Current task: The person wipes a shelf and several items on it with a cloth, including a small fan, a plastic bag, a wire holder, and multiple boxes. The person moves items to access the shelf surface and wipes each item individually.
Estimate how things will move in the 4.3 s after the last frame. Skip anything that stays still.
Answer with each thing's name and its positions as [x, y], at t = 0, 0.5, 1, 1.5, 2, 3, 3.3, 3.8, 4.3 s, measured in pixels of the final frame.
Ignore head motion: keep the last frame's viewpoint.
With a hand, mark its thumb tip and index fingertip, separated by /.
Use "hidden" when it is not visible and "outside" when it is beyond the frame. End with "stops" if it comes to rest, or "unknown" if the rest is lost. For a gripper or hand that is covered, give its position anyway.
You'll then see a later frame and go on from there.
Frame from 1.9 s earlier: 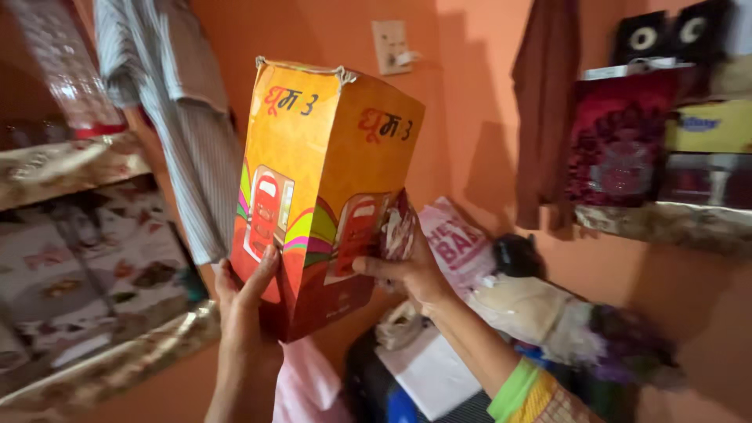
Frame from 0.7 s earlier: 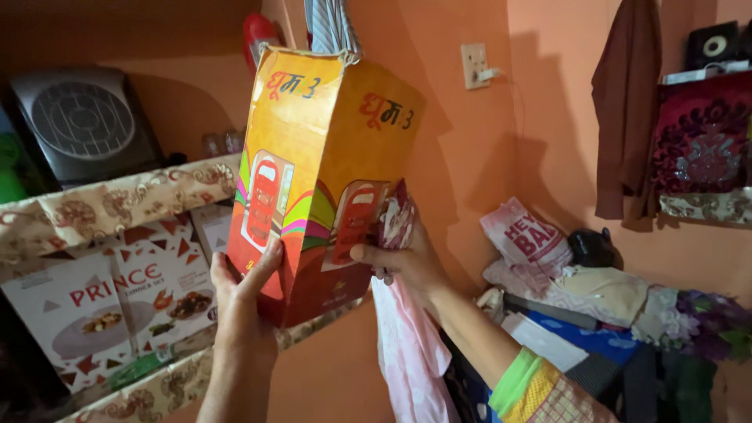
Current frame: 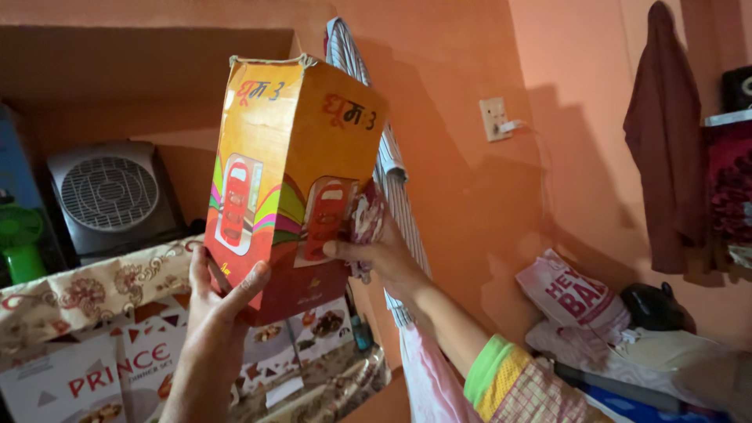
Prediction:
tall orange and red carton: [291, 190] [230, 151] [230, 149] [231, 157] [204, 149] [184, 157] [187, 156] [190, 168] [190, 168]
maroon and white patterned cloth: [367, 221] [319, 186] [306, 175] [296, 179] [270, 163] [242, 198] [247, 202] [261, 229] [314, 299]
left hand: [258, 274]/[218, 241] [227, 229]/[177, 198] [223, 212]/[193, 182] [214, 207]/[188, 189] [197, 191]/[171, 183] [203, 208]/[168, 200] [206, 216]/[171, 198] [229, 260]/[198, 225] [289, 308]/[280, 291]
right hand: [328, 247]/[347, 184] [277, 209]/[302, 154] [267, 201]/[313, 131] [259, 198]/[284, 162] [239, 175]/[264, 140] [245, 201]/[241, 184] [248, 207]/[244, 190] [276, 248]/[257, 215] [304, 299]/[307, 281]

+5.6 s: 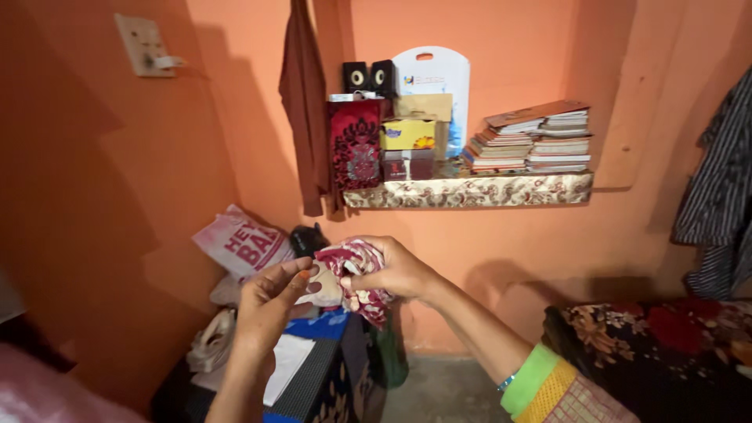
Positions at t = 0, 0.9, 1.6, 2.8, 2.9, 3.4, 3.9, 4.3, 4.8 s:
maroon and white patterned cloth: [353, 276] [423, 205] [467, 171] [437, 123] [435, 126] [441, 129] [446, 126] stops
left hand: [306, 274]/[311, 262] [376, 194]/[380, 191] [419, 170]/[417, 165] [415, 128]/[410, 124] [416, 129]/[411, 125] [412, 136]/[392, 121] [410, 140]/[386, 155] [401, 137]/[387, 153] [409, 128]/[392, 145]
right hand: [344, 284]/[331, 256] [419, 215]/[405, 194] [461, 178]/[454, 162] [432, 120]/[434, 114] [431, 123]/[430, 119] [435, 127]/[432, 131] [439, 126]/[440, 129] [446, 123]/[440, 127] [441, 126]/[435, 132]

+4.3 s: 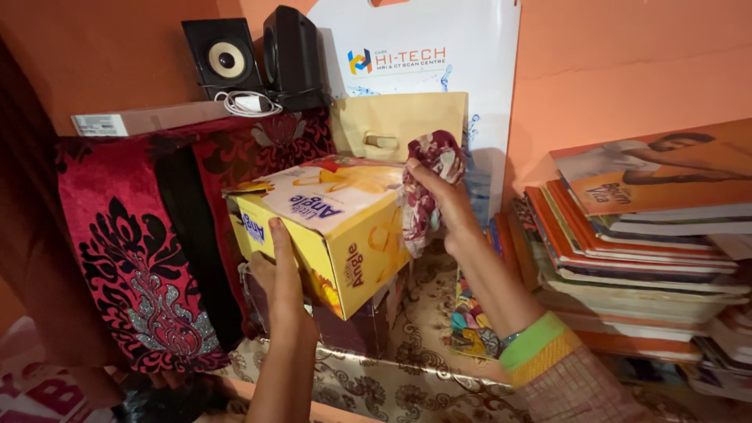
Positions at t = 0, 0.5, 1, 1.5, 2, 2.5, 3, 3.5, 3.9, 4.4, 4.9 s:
maroon and white patterned cloth: [428, 182] [422, 181] [427, 199] [428, 214] [444, 223] [420, 199] [296, 304] [339, 239] [280, 220] [231, 202] [298, 196]
yellow Little Angle sandal box: [325, 223] [316, 220] [311, 223] [308, 239] [303, 255] [299, 259] [327, 253] [316, 268] [330, 278] [330, 282] [323, 285]
left hand: [275, 222]/[269, 238] [282, 211]/[267, 232] [274, 230]/[251, 240] [252, 256]/[249, 259] [252, 294]/[261, 296] [278, 310]/[229, 298] [265, 301]/[228, 292] [255, 312]/[251, 283] [272, 316]/[250, 277] [274, 323]/[249, 286] [258, 328]/[253, 290]
right hand: [415, 167]/[410, 165] [400, 175]/[396, 179] [412, 190]/[403, 191] [412, 216]/[404, 214] [419, 224]/[418, 227] [388, 194]/[426, 140] [307, 327]/[299, 265] [342, 265]/[342, 226] [295, 249]/[266, 216] [245, 215]/[220, 203] [305, 220]/[284, 183]

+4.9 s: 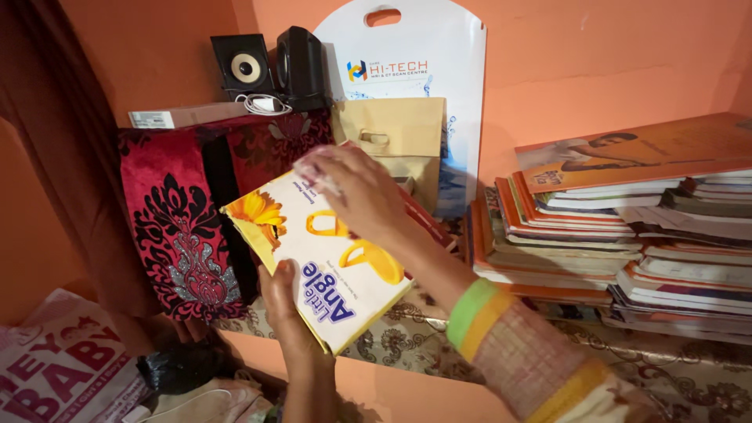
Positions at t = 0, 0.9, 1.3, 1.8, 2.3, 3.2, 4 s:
maroon and white patterned cloth: [315, 170] [423, 201] [386, 275] [401, 250] [432, 277] [361, 358] [281, 418]
yellow Little Angle sandal box: [331, 244] [326, 235] [318, 241] [307, 254] [306, 260] [201, 354] outside
left hand: [282, 265]/[277, 242] [280, 259]/[293, 247] [262, 267]/[288, 251] [254, 292]/[275, 277] [259, 303]/[277, 290] outside/[148, 419] outside
right hand: [320, 190]/[304, 160] [421, 209]/[438, 179] [372, 292]/[399, 253] [407, 196]/[409, 196] [414, 217]/[401, 220] [327, 285]/[313, 283] [235, 332]/[223, 370]

